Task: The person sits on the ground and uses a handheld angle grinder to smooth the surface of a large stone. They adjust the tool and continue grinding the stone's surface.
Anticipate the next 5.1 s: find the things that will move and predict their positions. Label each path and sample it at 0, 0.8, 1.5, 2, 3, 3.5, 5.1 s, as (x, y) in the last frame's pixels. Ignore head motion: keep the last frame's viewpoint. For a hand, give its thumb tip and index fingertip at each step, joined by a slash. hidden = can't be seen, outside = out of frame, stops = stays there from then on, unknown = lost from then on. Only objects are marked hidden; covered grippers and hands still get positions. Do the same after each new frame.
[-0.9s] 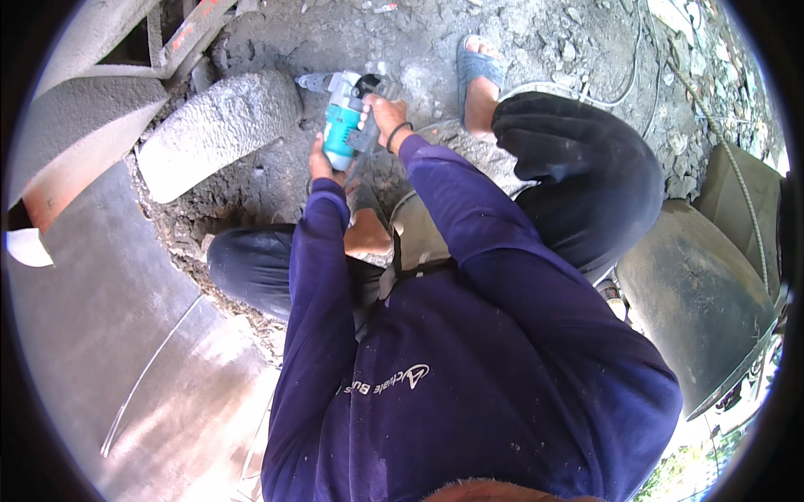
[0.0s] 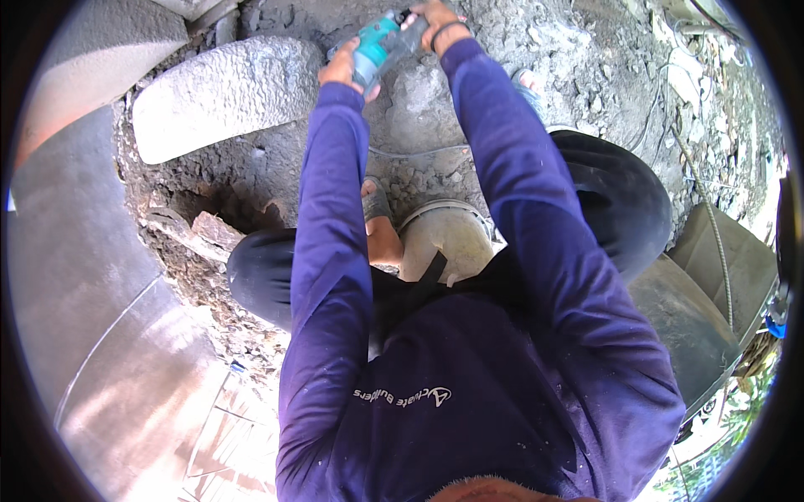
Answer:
teal and grey power tool: (376, 44) (383, 118) (380, 116) (381, 115) (425, 86) (384, 49) (389, 2)
left hand: (355, 43)/(356, 55) (355, 126)/(351, 128) (352, 123)/(346, 127) (342, 122)/(351, 126) (383, 101)/(390, 104) (343, 85)/(362, 73) (398, 5)/(405, 25)
right hand: (410, 8)/(408, 9) (418, 107)/(419, 112) (418, 103)/(418, 107) (412, 102)/(410, 107) (461, 56)/(460, 60) outside/(402, 3) outside

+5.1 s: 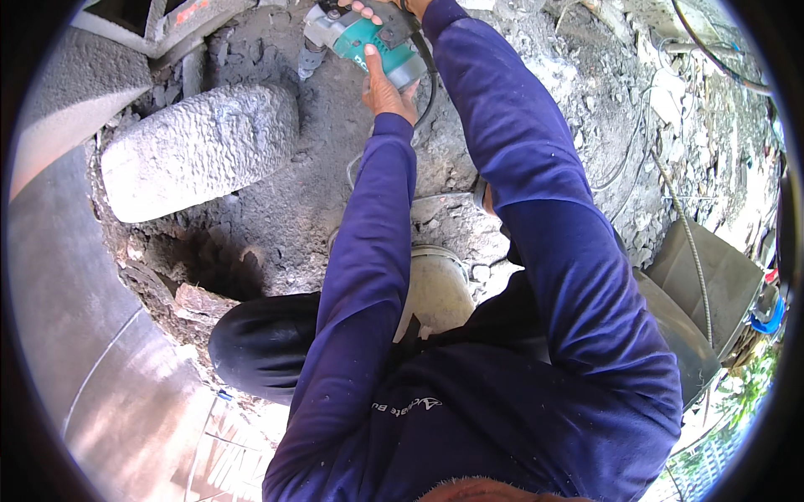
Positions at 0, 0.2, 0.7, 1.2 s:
teal and grey power tool: (361, 40) (356, 37) (341, 64) (361, 157)
left hand: (371, 46)/(378, 62) (364, 43)/(376, 53) (343, 69)/(362, 67) (351, 172)/(355, 171)
right hand: (332, 4)/(345, 9) (325, 9)/(337, 14) (315, 32)/(327, 34) (372, 141)/(372, 144)

